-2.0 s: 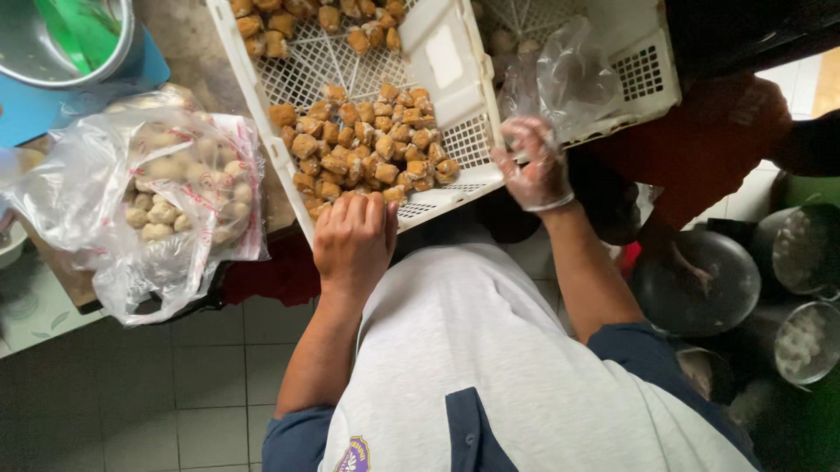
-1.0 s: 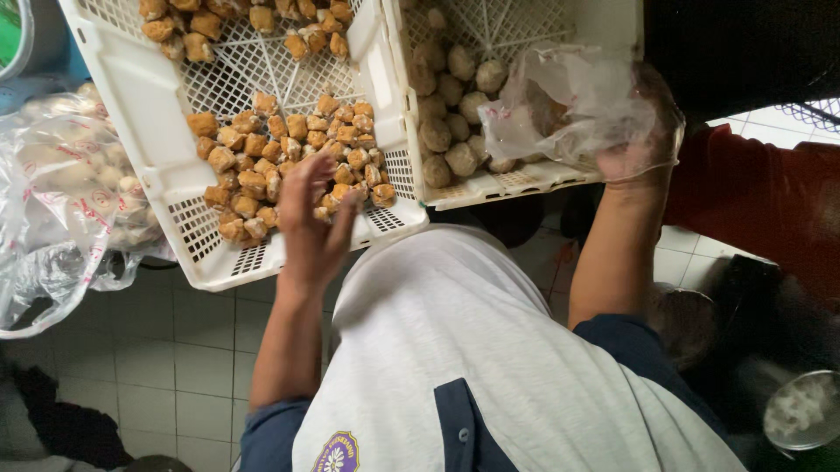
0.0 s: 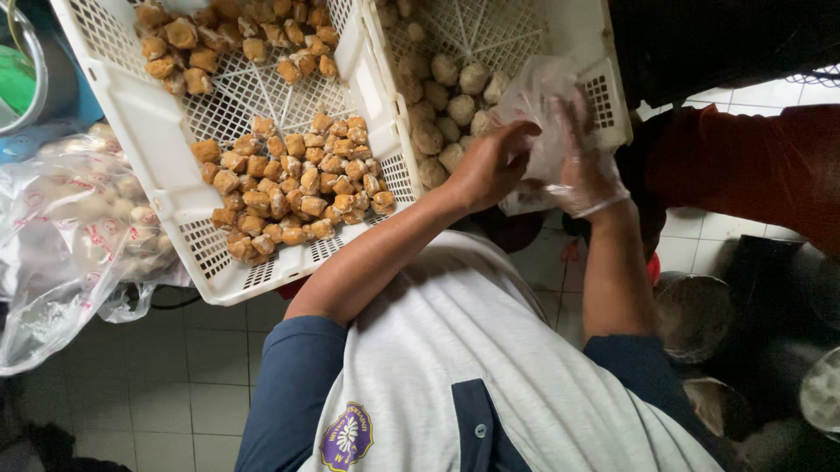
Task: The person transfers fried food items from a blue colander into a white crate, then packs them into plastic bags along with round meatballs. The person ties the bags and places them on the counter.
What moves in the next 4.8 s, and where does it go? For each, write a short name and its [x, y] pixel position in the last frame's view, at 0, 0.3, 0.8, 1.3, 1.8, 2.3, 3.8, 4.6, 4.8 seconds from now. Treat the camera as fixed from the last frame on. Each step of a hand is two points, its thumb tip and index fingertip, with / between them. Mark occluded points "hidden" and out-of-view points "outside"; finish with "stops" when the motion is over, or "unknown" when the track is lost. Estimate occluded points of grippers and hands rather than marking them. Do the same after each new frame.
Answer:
clear plastic bag with red print: [545, 131] [540, 87] [433, 19] [404, 6] stops
plastic bag of small pale meatballs: [85, 220] [85, 220] [85, 220] [85, 220] [85, 220] [85, 220] hidden [60, 239] [69, 226]
left hand: [522, 158]/[534, 129] [468, 184]/[471, 155] [287, 229]/[270, 222] [312, 219]/[294, 221] [303, 241]/[293, 233] [164, 307]/[142, 309] [124, 292]/[78, 322] [199, 238]/[199, 235] [193, 229]/[191, 222]
right hand: [527, 189]/[561, 99] [548, 77]/[550, 70] [432, 27]/outside [441, 72]/outside [497, 106]/[510, 85] [388, 142]/[418, 78] unknown

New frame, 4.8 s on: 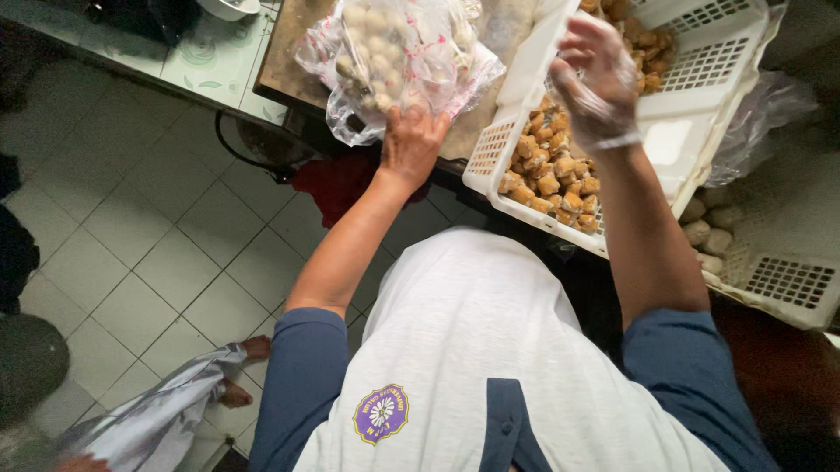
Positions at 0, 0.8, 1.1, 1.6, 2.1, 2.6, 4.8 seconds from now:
left hand: [435, 131]/[438, 125] [422, 106]/[425, 104] [422, 103]/[422, 101] [429, 109]/[425, 106] [417, 99]/[422, 95] [421, 85]/[426, 83] [428, 102]/[429, 98]
right hand: [554, 65]/[568, 33] [732, 258]/[739, 256] [716, 255]/[726, 252] [716, 257]/[723, 256] [721, 253]/[724, 254] [524, 127]/[523, 128] [512, 140]/[528, 139]

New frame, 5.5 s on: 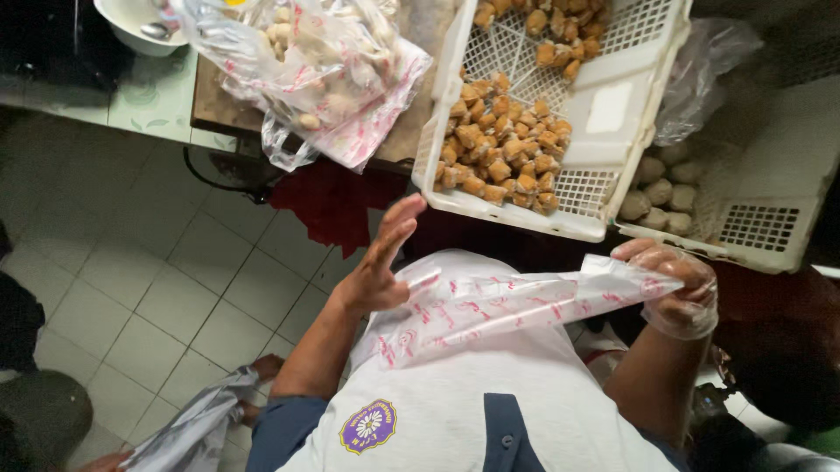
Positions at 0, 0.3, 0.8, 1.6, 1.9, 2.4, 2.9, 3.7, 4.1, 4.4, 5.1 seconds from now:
clear plastic bag with red print: [698, 76] [698, 76] [698, 76] [698, 76] [698, 76] [698, 76] [680, 75] [819, 274] [824, 210] [682, 103] [663, 27]
folded plastic bag with red print: [512, 304] [562, 285] [636, 265] [579, 256] [637, 204] [614, 174] [690, 178] [731, 60] [748, 53] stops
left hand: [419, 278]/[422, 225] [460, 317]/[487, 255] [546, 284]/[546, 269] [537, 275]/[547, 263] [540, 253]/[546, 231] [592, 176]/[594, 159] [651, 186]/[659, 164] [683, 111]/[699, 66] [753, 208]/[750, 122] [576, 164]/[571, 122] [492, 73]/[503, 67]
right hand: [663, 303]/[668, 270] [677, 249]/[681, 233] [686, 254]/[684, 240] [602, 237]/[614, 223] [701, 148]/[714, 145] [622, 187]/[617, 171] [697, 50]/[712, 17] outside outside [715, 66]/outside [719, 5]/outside

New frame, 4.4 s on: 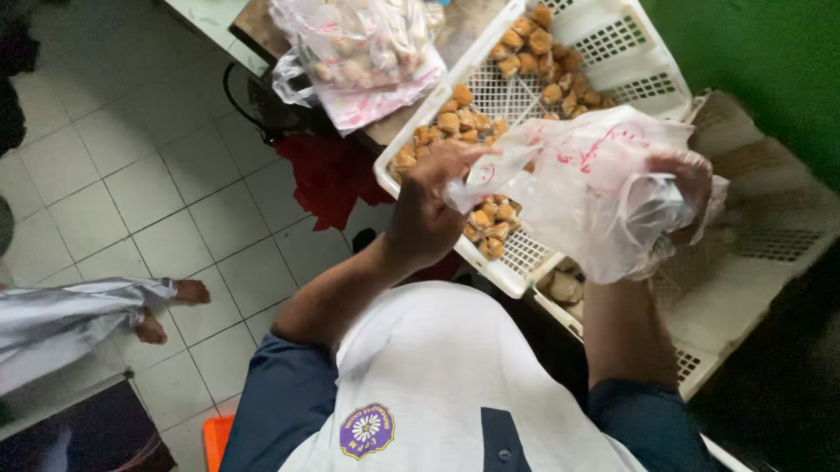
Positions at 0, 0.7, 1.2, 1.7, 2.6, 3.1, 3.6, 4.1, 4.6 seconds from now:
clear plastic bag with red print: [591, 184] [587, 110] [491, 165] [554, 180] [530, 190] [518, 182] stops
left hand: [489, 188]/[495, 148] [441, 71]/[454, 75] [467, 190]/[500, 156] [456, 211]/[494, 180] [457, 211]/[494, 187] [458, 202]/[480, 178] [465, 207]/[486, 180] stops
right hand: [624, 166]/[693, 111] [640, 120]/[747, 74] [484, 227]/[503, 189] [527, 221]/[551, 181] [519, 228]/[543, 218] [484, 223]/[505, 195] [519, 241]/[535, 223] stops

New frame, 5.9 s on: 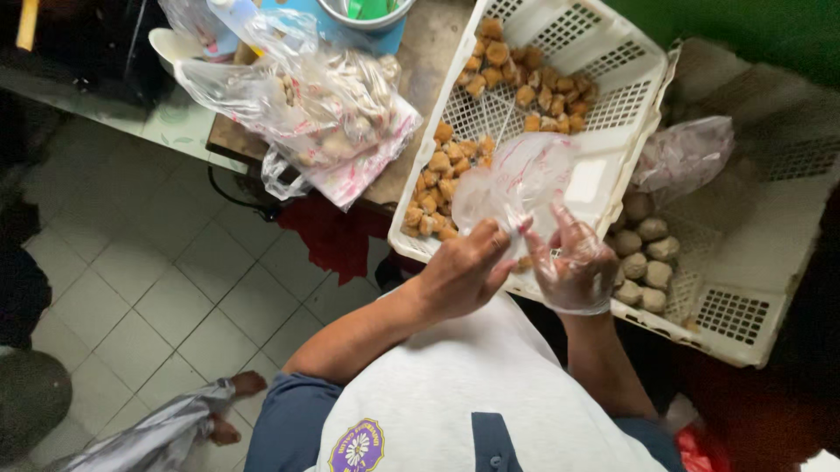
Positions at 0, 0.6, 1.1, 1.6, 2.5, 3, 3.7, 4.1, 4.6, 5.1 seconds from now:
clear plastic bag with red print: [518, 190] [521, 179] [498, 189] [449, 208] [444, 203] [462, 177] [507, 227] [503, 175] [474, 163] [487, 165]
plastic bag of small pale meatballs: [322, 102] [322, 102] [322, 102] [322, 102] [324, 95] [413, 102] [541, 111] [529, 121] [544, 138] [529, 124]
left hand: [506, 267]/[519, 226] [467, 226]/[456, 194] [441, 238]/[432, 198] [451, 252]/[465, 223] [445, 250]/[464, 221] [455, 263]/[452, 257] [528, 343]/[529, 337] [554, 236]/[557, 208] [512, 128]/[507, 143] [507, 240]/[512, 217]
right hand: [536, 240]/[557, 208] [532, 186]/[581, 135] [537, 179]/[540, 160] [282, 62]/outside outside unknown

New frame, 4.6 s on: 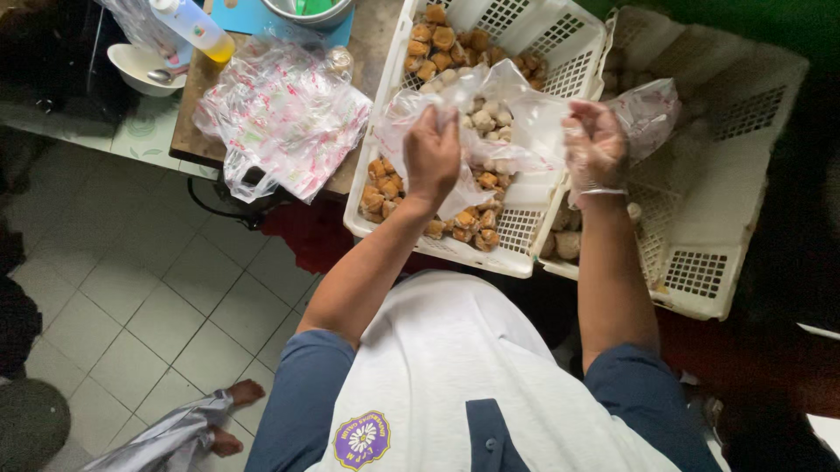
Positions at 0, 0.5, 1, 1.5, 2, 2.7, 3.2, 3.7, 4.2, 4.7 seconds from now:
clear plastic bag with red print: [427, 151] [424, 148] [459, 199] [461, 190] [448, 166] [454, 188] [474, 205] [460, 200] [459, 203] [454, 205]
plastic bag of small pale meatballs: [488, 121] [467, 108] stops
left hand: [458, 113]/[456, 129] [452, 219]/[453, 196] [370, 231]/[377, 209] [390, 115]/[391, 104] [435, 32]/outside [456, 114]/[460, 113] [443, 193]/[450, 172] [440, 188]/[449, 166] [423, 190]/[434, 161] [404, 187]/[420, 154]
right hand: [563, 127]/[569, 109] [569, 174]/[587, 161] [464, 201]/[483, 173] [455, 231]/[482, 190] [441, 199]/[430, 183] [469, 233]/[463, 195] [480, 233]/[482, 226] [454, 143]/[452, 137] [454, 154]/[458, 147] [474, 169]/[456, 138]

